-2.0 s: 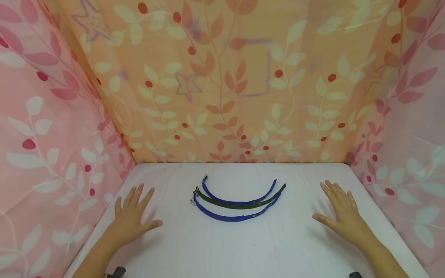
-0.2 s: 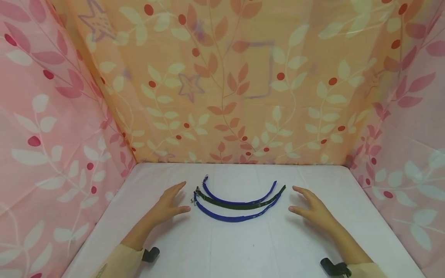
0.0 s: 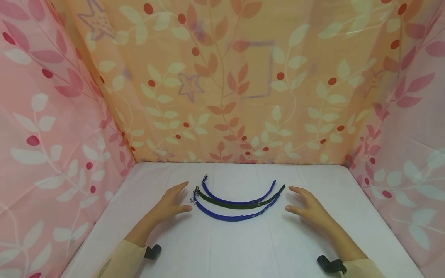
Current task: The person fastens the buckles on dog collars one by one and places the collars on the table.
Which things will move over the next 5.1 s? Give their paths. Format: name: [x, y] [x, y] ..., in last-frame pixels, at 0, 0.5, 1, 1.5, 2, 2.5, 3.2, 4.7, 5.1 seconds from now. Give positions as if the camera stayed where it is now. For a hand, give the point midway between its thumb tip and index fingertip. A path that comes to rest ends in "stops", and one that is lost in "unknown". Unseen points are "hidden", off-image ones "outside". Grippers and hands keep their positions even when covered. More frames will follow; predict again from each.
blue dog collar: [234, 219] [234, 219] [234, 219] [233, 220] [234, 225] [234, 229] [235, 231] [243, 235] [244, 231]
left hand: [188, 196] [190, 197] [193, 197] [195, 198] [193, 199] [191, 207] [185, 210] [216, 210] [225, 212]
right hand: [288, 199] [285, 197] [280, 197] [279, 199] [278, 201] [281, 204] [291, 207] [275, 201] [262, 211]

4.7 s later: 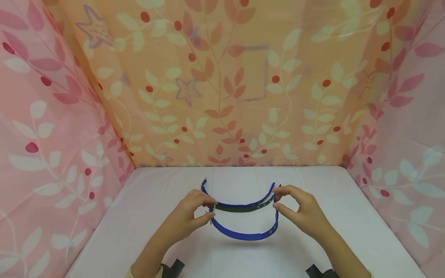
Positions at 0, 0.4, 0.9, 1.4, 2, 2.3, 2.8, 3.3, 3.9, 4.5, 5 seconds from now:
blue dog collar: [242, 236] [243, 233] [246, 244] [247, 252] [244, 253] [241, 247] [242, 243] [240, 226] [239, 232] [241, 231] [240, 241]
left hand: [214, 212] [223, 214] [228, 214] [237, 223] [235, 222] [227, 212] [226, 212] [231, 216] [234, 218] [228, 210] [233, 215]
right hand: [273, 202] [261, 212] [252, 216] [243, 226] [241, 225] [245, 224] [247, 225] [245, 219] [241, 220] [244, 214] [240, 220]

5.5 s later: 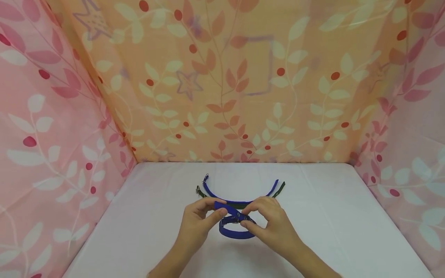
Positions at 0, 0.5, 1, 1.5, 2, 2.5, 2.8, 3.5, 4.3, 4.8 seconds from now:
blue dog collar: [238, 235] [240, 245] [236, 246] [243, 252] [240, 252] [237, 255] [233, 254] [233, 244] [236, 240] [242, 231]
left hand: [226, 209] [241, 222] [237, 216] [243, 225] [241, 221] [238, 218] [235, 215] [235, 215] [235, 215] [230, 211]
right hand: [241, 221] [243, 216] [243, 215] [245, 212] [247, 216] [248, 214] [251, 216] [244, 214] [243, 216] [246, 212]

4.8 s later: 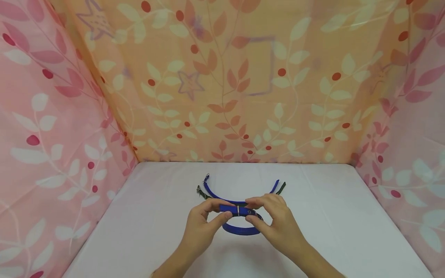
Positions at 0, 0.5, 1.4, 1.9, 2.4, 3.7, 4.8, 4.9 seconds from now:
blue dog collar: [241, 231] [243, 231] [241, 239] [237, 239] [240, 241] [237, 238] [233, 240] [233, 241]
left hand: [230, 210] [218, 200] [236, 215] [234, 213] [241, 220] [237, 219] stops

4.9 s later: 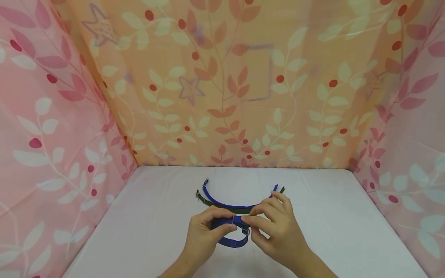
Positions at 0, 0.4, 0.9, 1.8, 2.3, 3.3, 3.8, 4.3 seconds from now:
blue dog collar: [232, 243] [234, 248] [236, 242] [234, 230] [237, 217] [239, 207] [238, 197] [223, 198]
left hand: [234, 223] [238, 225] [236, 223] [224, 211] [220, 206] [222, 205] [220, 204] [206, 211]
right hand: [247, 223] [244, 226] [244, 223] [251, 227] [255, 217] [258, 218] [254, 208] [238, 208]

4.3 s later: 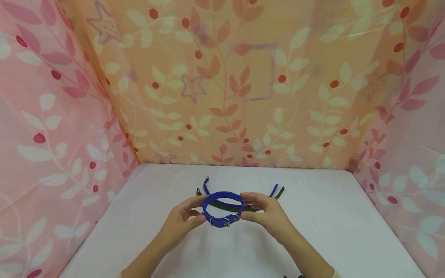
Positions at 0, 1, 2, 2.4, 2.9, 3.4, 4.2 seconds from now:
blue dog collar: [224, 195] [194, 200] [184, 202] stops
left hand: [207, 208] [179, 214] [169, 215] [169, 215] [168, 216] [167, 218] [174, 206]
right hand: [239, 206] [206, 212] [193, 216] [193, 215] [193, 216] [195, 218] [227, 214]

